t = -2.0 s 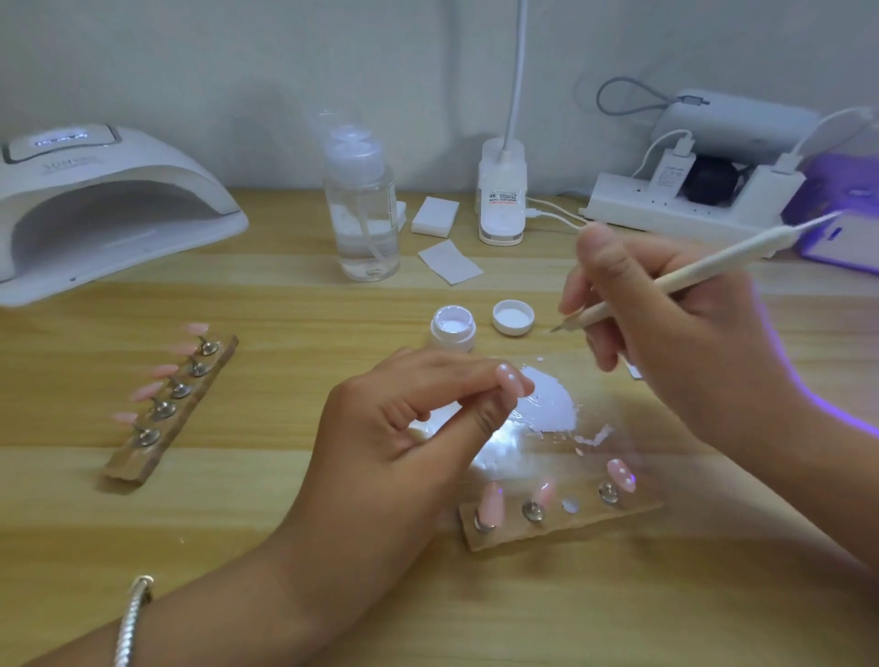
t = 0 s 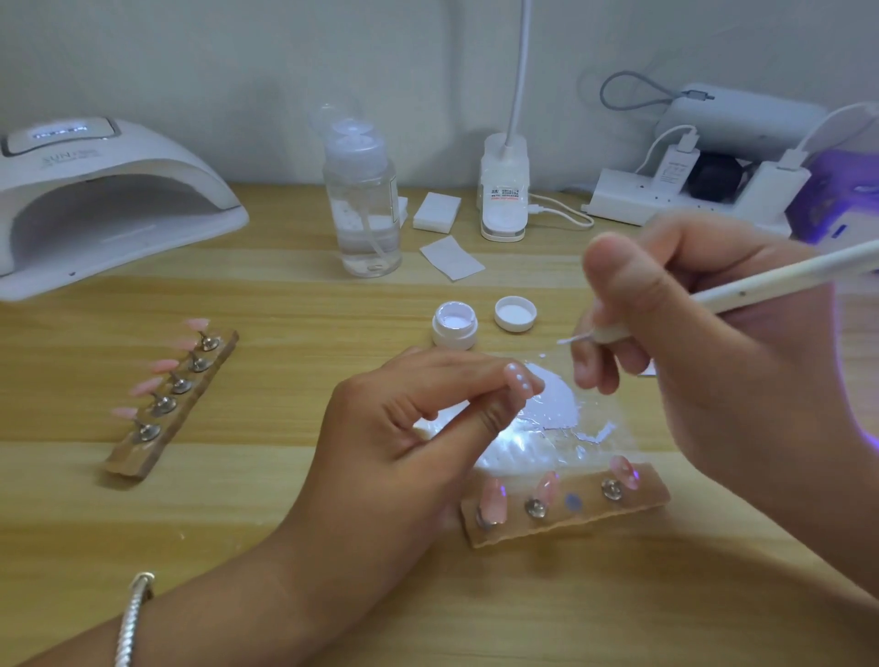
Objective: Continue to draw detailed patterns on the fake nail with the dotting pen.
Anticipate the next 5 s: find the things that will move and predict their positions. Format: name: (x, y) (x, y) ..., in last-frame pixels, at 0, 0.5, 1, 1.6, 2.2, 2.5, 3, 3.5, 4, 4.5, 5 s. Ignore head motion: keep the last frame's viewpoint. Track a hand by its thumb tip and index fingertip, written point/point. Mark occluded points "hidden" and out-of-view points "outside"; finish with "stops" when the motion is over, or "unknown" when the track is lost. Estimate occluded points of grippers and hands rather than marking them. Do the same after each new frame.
white dotting pen: (749, 290) (702, 327) (637, 345) (720, 421) (692, 453) (742, 393) (597, 314) (692, 291) (713, 308) (697, 313) (693, 314)
pink fake nail on metal stand: (519, 380) (514, 373) (520, 378) (596, 458) (583, 483) stops
pink fake nail on metal stand: (544, 494) (544, 494) (544, 494) (544, 494) (548, 489) (553, 501) (494, 379) (508, 393) (523, 401) stops
left hand: (524, 400)/(552, 406) (526, 390)/(548, 376) (525, 399)/(556, 388) (591, 539)/(560, 507) (566, 503)/(545, 509) (561, 496)/(540, 507) (519, 406)/(511, 392) (520, 409)/(538, 405) (531, 416)/(551, 430) stops
right hand: (588, 239)/(628, 324) (562, 254)/(524, 251) (506, 392)/(505, 354) (587, 466)/(596, 378) (574, 503)/(576, 428) (664, 355)/(586, 339) (540, 267)/(549, 362) (572, 241)/(555, 306) (533, 293)/(580, 364) (525, 301)/(568, 370) (518, 311)/(560, 374)

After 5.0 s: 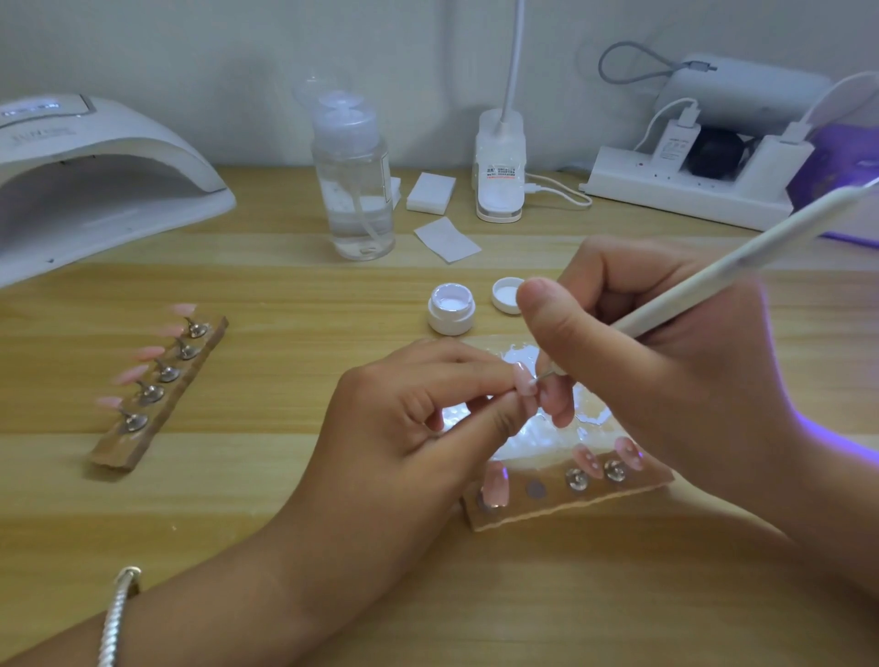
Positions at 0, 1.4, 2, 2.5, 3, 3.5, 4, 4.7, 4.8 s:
white dotting pen: (703, 285) (703, 248) (736, 288) (720, 296) (715, 298) (731, 274) (615, 306) (716, 263) (738, 267)
left hand: (537, 400)/(551, 417) (530, 393)/(543, 399) (547, 415)/(563, 411) (544, 410)/(565, 411) (540, 411)/(561, 414) (551, 409)/(564, 410) (538, 401)/(549, 412) (542, 405)/(557, 415) (543, 408)/(560, 420)
right hand: (518, 287)/(562, 353) (548, 239)/(580, 301) (539, 270)/(590, 354) (532, 284)/(569, 356) (528, 294)/(568, 361) (544, 257)/(598, 339) (524, 296)/(564, 356) (563, 233)/(592, 312) (595, 209)/(603, 310)

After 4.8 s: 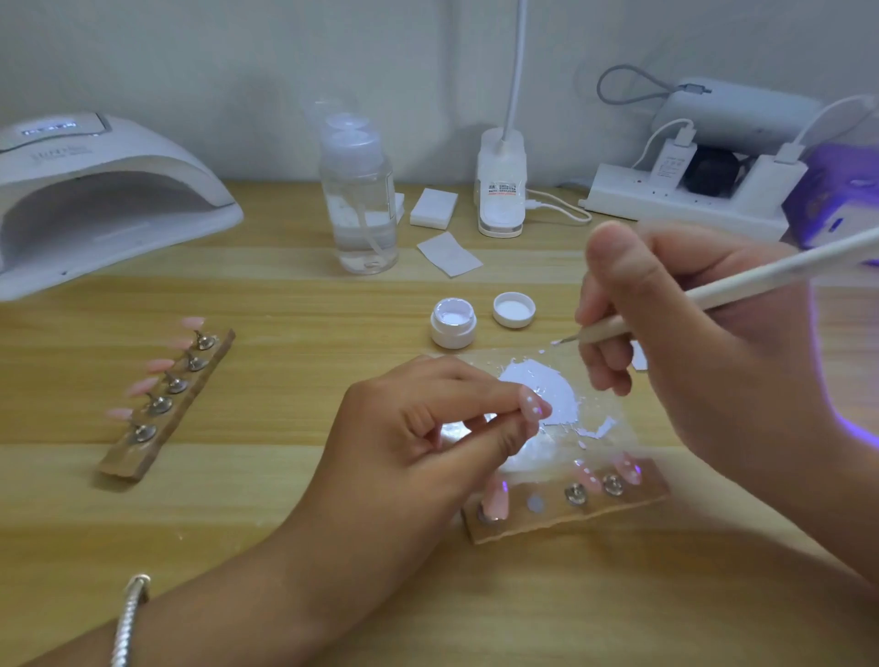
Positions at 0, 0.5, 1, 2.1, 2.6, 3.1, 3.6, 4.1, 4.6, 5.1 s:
white dotting pen: (728, 290) (714, 316) (707, 319) (708, 298) (682, 325) (669, 325) (641, 324) (644, 318) (646, 314) (638, 320)
pink fake nail on metal stand: (530, 406) (533, 407) (535, 410) (542, 433) (561, 486) (547, 493) stops
large pink fake nail on metal stand: (494, 499) (494, 499) (494, 499) (494, 499) (494, 499) (494, 499) (496, 502) (504, 513) (500, 460) (489, 423)
left hand: (542, 423)/(558, 435) (538, 426)/(566, 433) (540, 425)/(568, 436) (554, 458)/(556, 456) (581, 521)/(575, 491) (556, 535)/(549, 502) (528, 530)/(532, 509) (518, 538)/(555, 517) (512, 486)/(505, 493) (500, 441)/(502, 437)
right hand: (591, 234)/(600, 329) (536, 295)/(578, 372) (536, 302)/(567, 374) (591, 245)/(589, 278) (585, 273)/(584, 305) (564, 293)/(583, 322) (573, 291)/(573, 357) (575, 279)/(581, 352) (581, 276)/(583, 346) (570, 286)/(575, 352)

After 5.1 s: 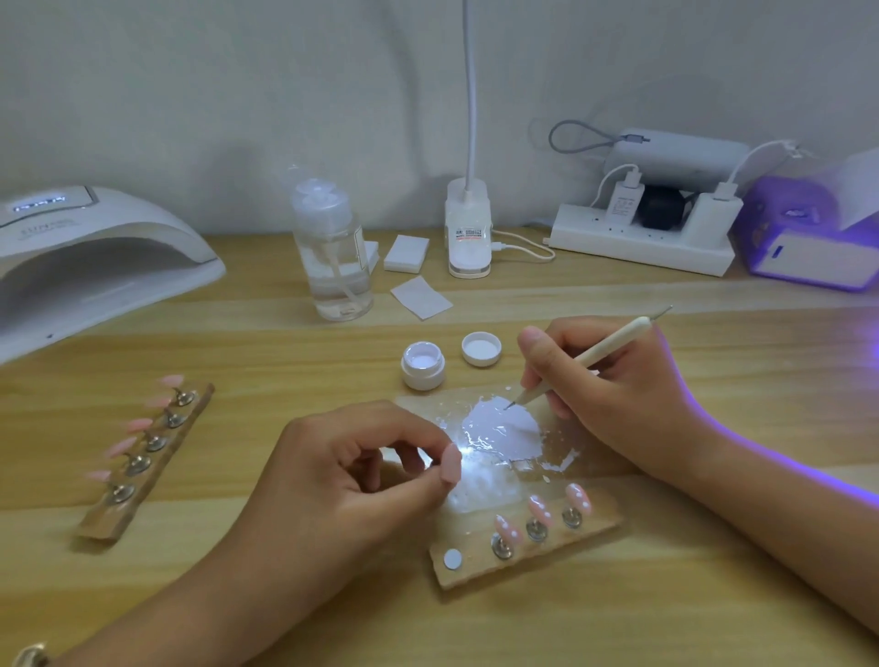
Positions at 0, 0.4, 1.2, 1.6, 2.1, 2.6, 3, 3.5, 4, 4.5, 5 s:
white dotting pen: (588, 358) (583, 358) (580, 360) (582, 359) (583, 360) (584, 360) (589, 354) (587, 358) (580, 364) (578, 363) (609, 345)
large pink fake nail on metal stand: (450, 465) (449, 454) (451, 467) (458, 481) (462, 486) (462, 484) (464, 479) (461, 480) (462, 483) (460, 482) (461, 464)
left hand: (461, 482)/(461, 478) (453, 468)/(459, 469) (459, 475)/(461, 483) (458, 489)/(464, 492) (470, 490)/(470, 496) (464, 494)/(468, 492) (463, 489)/(466, 489) (461, 489)/(465, 485) (461, 493)/(465, 490) (461, 490)/(465, 490) (460, 478)/(467, 481)
right hand: (523, 329)/(534, 389) (516, 335)/(536, 393) (513, 343)/(540, 400) (514, 339)/(537, 397) (520, 338)/(537, 397) (524, 336)/(540, 397) (528, 328)/(539, 388) (520, 334)/(537, 395) (518, 344)/(535, 403) (514, 342)/(537, 403) (551, 301)/(546, 373)

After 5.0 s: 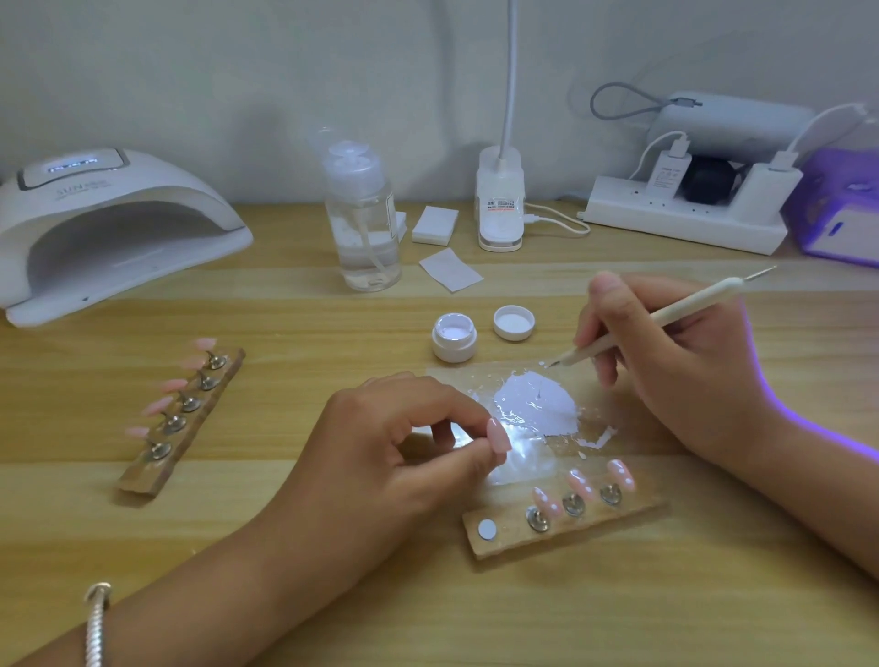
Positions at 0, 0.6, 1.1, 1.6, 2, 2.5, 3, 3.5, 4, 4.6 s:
white dotting pen: (659, 318) (678, 346) (662, 340) (649, 349) (651, 348) (655, 335) (662, 311) (669, 307) (726, 244) hidden
large pink fake nail on metal stand: (497, 436) (498, 417) (500, 411) (501, 414) (502, 414) (503, 410) (503, 400) (505, 402) (496, 405) hidden
left hand: (497, 449)/(505, 452) (504, 433)/(514, 439) (514, 424)/(522, 437) (516, 431)/(524, 440) (518, 429)/(526, 442) (518, 428)/(521, 437) (515, 415)/(524, 420) (515, 417)/(514, 422) (510, 426)/(505, 431) unknown
right hand: (598, 271)/(587, 347) (544, 302)/(565, 376) (523, 310)/(548, 390) (514, 318)/(532, 393) (511, 321)/(533, 396) (514, 311)/(538, 388) (521, 293)/(543, 374) (525, 287)/(547, 368) (599, 175)/(617, 268) unknown

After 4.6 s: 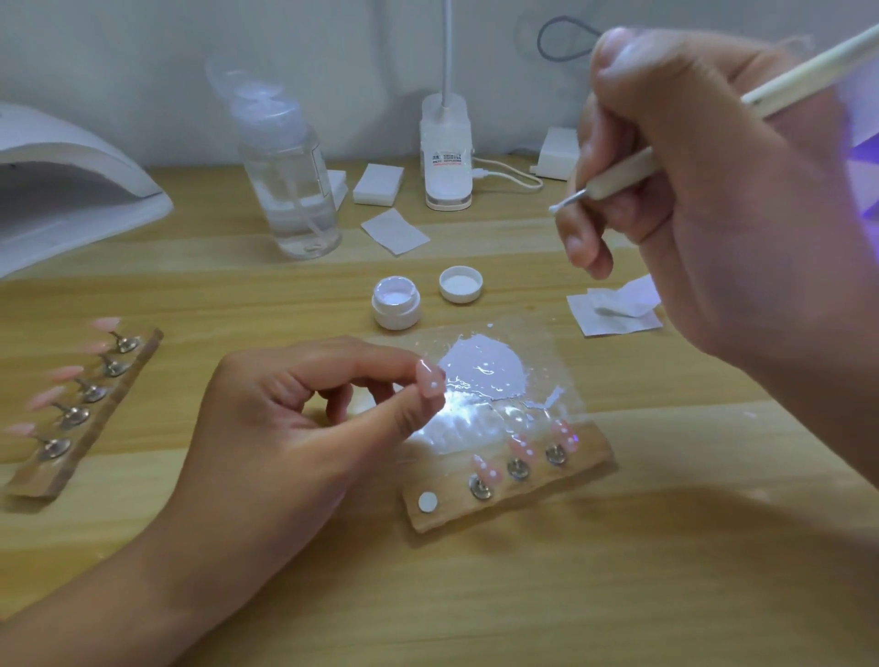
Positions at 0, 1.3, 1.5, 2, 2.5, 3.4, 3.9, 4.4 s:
white dotting pen: hidden (582, 277) (580, 278) (571, 283) (625, 242) (594, 291) (586, 293) (587, 296)

